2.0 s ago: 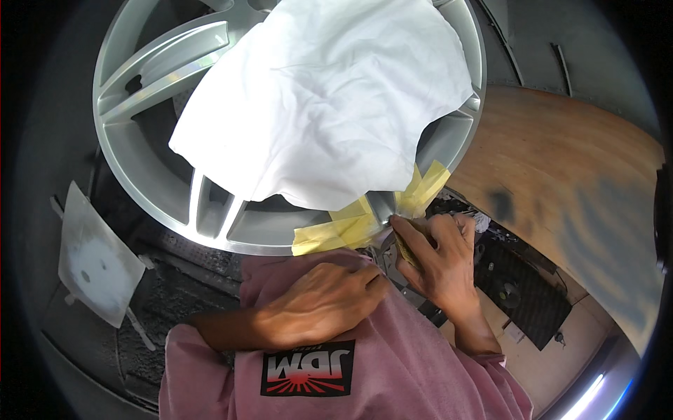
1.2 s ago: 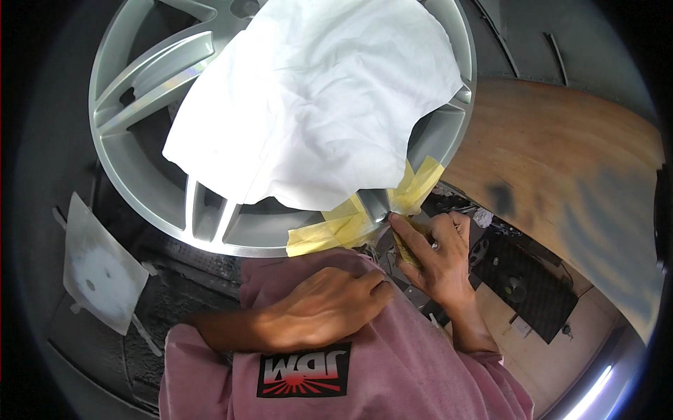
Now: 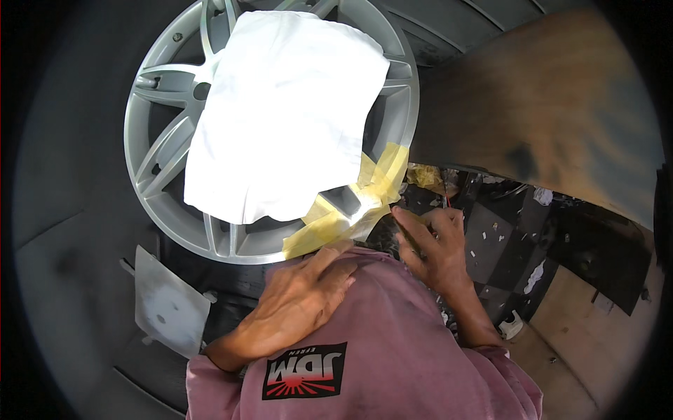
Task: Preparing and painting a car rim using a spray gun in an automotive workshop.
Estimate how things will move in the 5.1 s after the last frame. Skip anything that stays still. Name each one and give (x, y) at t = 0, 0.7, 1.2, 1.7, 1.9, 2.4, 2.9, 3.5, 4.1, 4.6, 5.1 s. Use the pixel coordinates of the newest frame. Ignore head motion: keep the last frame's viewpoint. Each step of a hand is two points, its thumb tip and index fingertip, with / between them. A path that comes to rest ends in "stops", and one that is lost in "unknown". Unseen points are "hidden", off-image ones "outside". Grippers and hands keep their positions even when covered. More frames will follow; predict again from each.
white cloth: (284, 115) (284, 115) (284, 115) (284, 115) (284, 115) (284, 115) (284, 115) (284, 115) (276, 107) (304, 127) (310, 130)
small yellow hand tool: (407, 235) (406, 232) (409, 231) (420, 223) (424, 223) hidden hidden hidden hidden hidden hidden
left hand: (348, 286)/(353, 267) (362, 271)/(363, 254) (372, 265)/(367, 249) (371, 254)/(350, 203) (379, 254)/(351, 206) (362, 239)/(344, 206) (389, 217)/(364, 215) (332, 230)/(322, 235) (280, 193)/(270, 186) (347, 250)/(348, 216) (349, 242)/(354, 223)
right hand: (401, 241)/(398, 209) (401, 238)/(398, 206) (404, 236)/(394, 203) (413, 228)/(409, 195) (419, 225)/(410, 197) (441, 229)/(443, 215) (505, 157)/(506, 159) (514, 100)/(515, 100) (448, 191)/(447, 190) (415, 171)/(411, 166) (412, 193)/(408, 171)

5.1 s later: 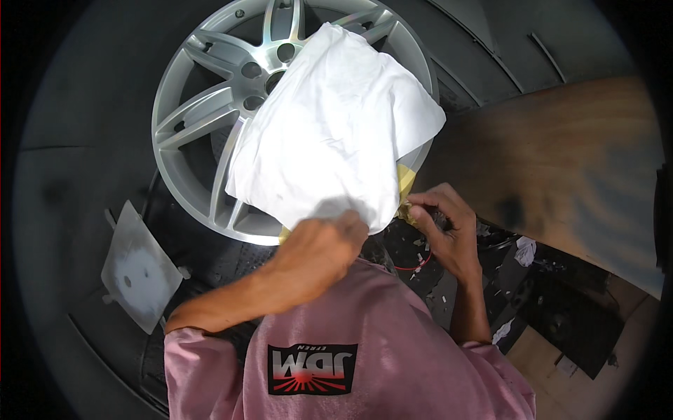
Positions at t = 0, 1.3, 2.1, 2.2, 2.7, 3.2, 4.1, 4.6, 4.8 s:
white cloth: (334, 134) (368, 220) (398, 249) (391, 243) (363, 220) (402, 232) (397, 240) (365, 233) (353, 213)
left hand: (345, 243)/(353, 226) (322, 183)/(335, 169) (302, 196)/(315, 185) (310, 201)/(323, 191) (319, 204)/(325, 197) (320, 207)/(322, 202) (322, 227)/(332, 217) (280, 193)/(292, 189) (274, 191)/(284, 188)
right hand: (411, 211)/(412, 192) (369, 241)/(358, 208) (410, 280)/(388, 237) (405, 270)/(383, 227) (371, 234)/(361, 214) (405, 261)/(393, 226) (409, 268)/(393, 235) (376, 253)/(363, 227) (363, 235)/(353, 208)

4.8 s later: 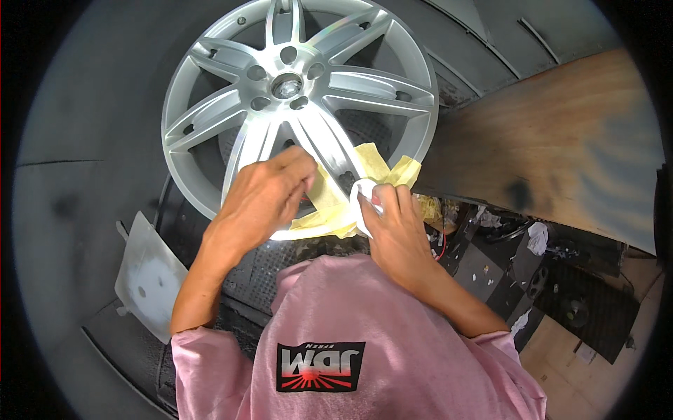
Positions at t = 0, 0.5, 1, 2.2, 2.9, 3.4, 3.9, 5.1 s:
white cloth: (364, 204) (398, 229) (373, 234) (269, 17) (303, 100) (284, 94) (299, 110) (277, 100)
left hand: (287, 184)/(296, 180) (321, 202)/(324, 199) (319, 196)/(320, 194) (116, 119)/(124, 79) (283, 203)/(278, 187) (256, 200)/(255, 195) (272, 155)/(263, 126) (299, 179)/(299, 155)
right hand: (375, 224)/(364, 199) (405, 251)/(395, 221) (383, 256)/(371, 232) (417, 33)/outside (383, 172)/(376, 157) (381, 151)/(372, 146) (361, 118)/(348, 98) (323, 146)/(314, 135)

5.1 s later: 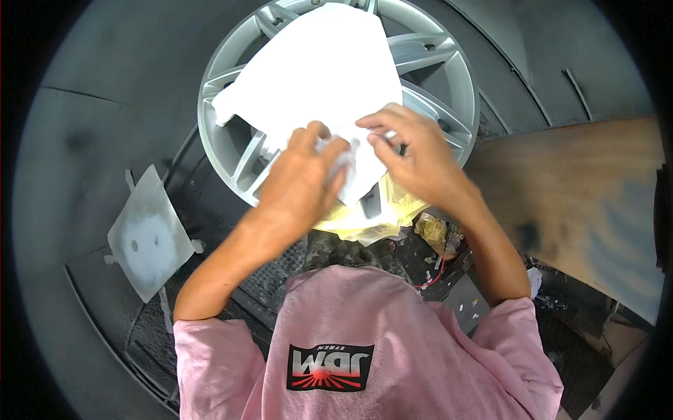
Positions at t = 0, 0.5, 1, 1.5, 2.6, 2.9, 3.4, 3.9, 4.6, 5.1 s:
white cloth: (321, 89) (339, 83) (346, 84) (347, 81) (349, 84) (346, 86) (346, 94) (338, 87) stops
left hand: (334, 169)/(341, 145) (357, 177)/(362, 152) (360, 176)/(363, 154) (349, 168)/(363, 159) (327, 184)/(351, 179) (315, 180)/(338, 173) (336, 188)/(344, 177) (359, 281)/(351, 265) (344, 247)/(325, 218) (342, 252)/(322, 223)
right hand: (367, 143)/(360, 130) (387, 159)/(396, 146) (428, 167)/(434, 160) (405, 175)/(402, 166) (398, 177)/(386, 159) (384, 186)/(374, 177) (417, 183)/(403, 169) (427, 256)/(424, 253) (457, 233)/(462, 232) (446, 228)/(452, 228)

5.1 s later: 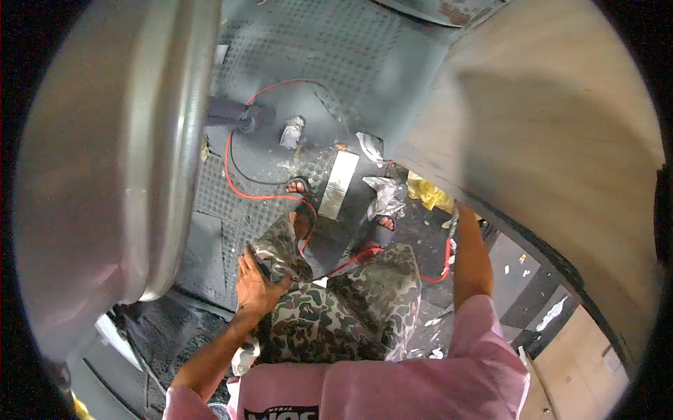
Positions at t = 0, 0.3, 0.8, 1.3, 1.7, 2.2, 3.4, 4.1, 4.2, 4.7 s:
silver alloy wheel rim: (114, 163) (114, 163) (128, 92) (135, 84) (167, 60) (186, 93) (64, 115) stops
metal spray gun with cup: hidden (460, 210) (459, 266) (616, 177) hidden hidden hidden hidden hidden hidden
red air hose: (342, 266) (338, 252) outside hidden hidden hidden hidden hidden hidden hidden
left hand: (289, 278)/(245, 246) (293, 284)/(251, 252) (216, 258)/(247, 245) (168, 222)/(188, 195) (129, 229)/(141, 212) (111, 225)/(120, 218) (44, 282)/(36, 244) (58, 293)/(32, 252) (59, 291)/(33, 251) (58, 285)/(34, 254)
right hand: (462, 176)/(471, 173) (447, 218)/(454, 216) (431, 311)/(443, 294) (543, 258)/(555, 209) (557, 7)/(558, 11) unknown

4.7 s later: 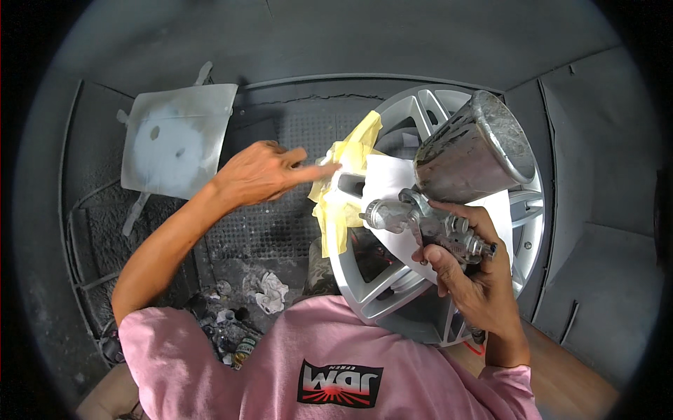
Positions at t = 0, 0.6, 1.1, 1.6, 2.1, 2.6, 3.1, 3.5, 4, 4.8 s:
metal spray gun with cup: (447, 197) (426, 185) (377, 182) (233, 213) (198, 255) (197, 259) (192, 263) (239, 298) (350, 188) (360, 167)
red air hose: (474, 350) (448, 350) (424, 351) (443, 353) hidden hidden hidden (442, 372) (424, 380) (425, 373)
left hand: (291, 181)/(334, 163) (443, 302)/(437, 296) (420, 301)/(409, 295) (203, 251)/(234, 248) (190, 275)/(215, 271) (189, 271)/(212, 271) (188, 277)/(214, 275) (287, 313)/(287, 303) (387, 293)/(368, 301) (403, 288)/(372, 295)
right hand: (429, 251)/(432, 213) (410, 255)/(421, 202) (363, 248)/(373, 194) (254, 279)/(245, 242) (226, 292)/(210, 269) (217, 291)/(194, 269) (219, 295)/(204, 279) (274, 328)/(244, 310) (332, 266)/(330, 211) (349, 233)/(345, 177)

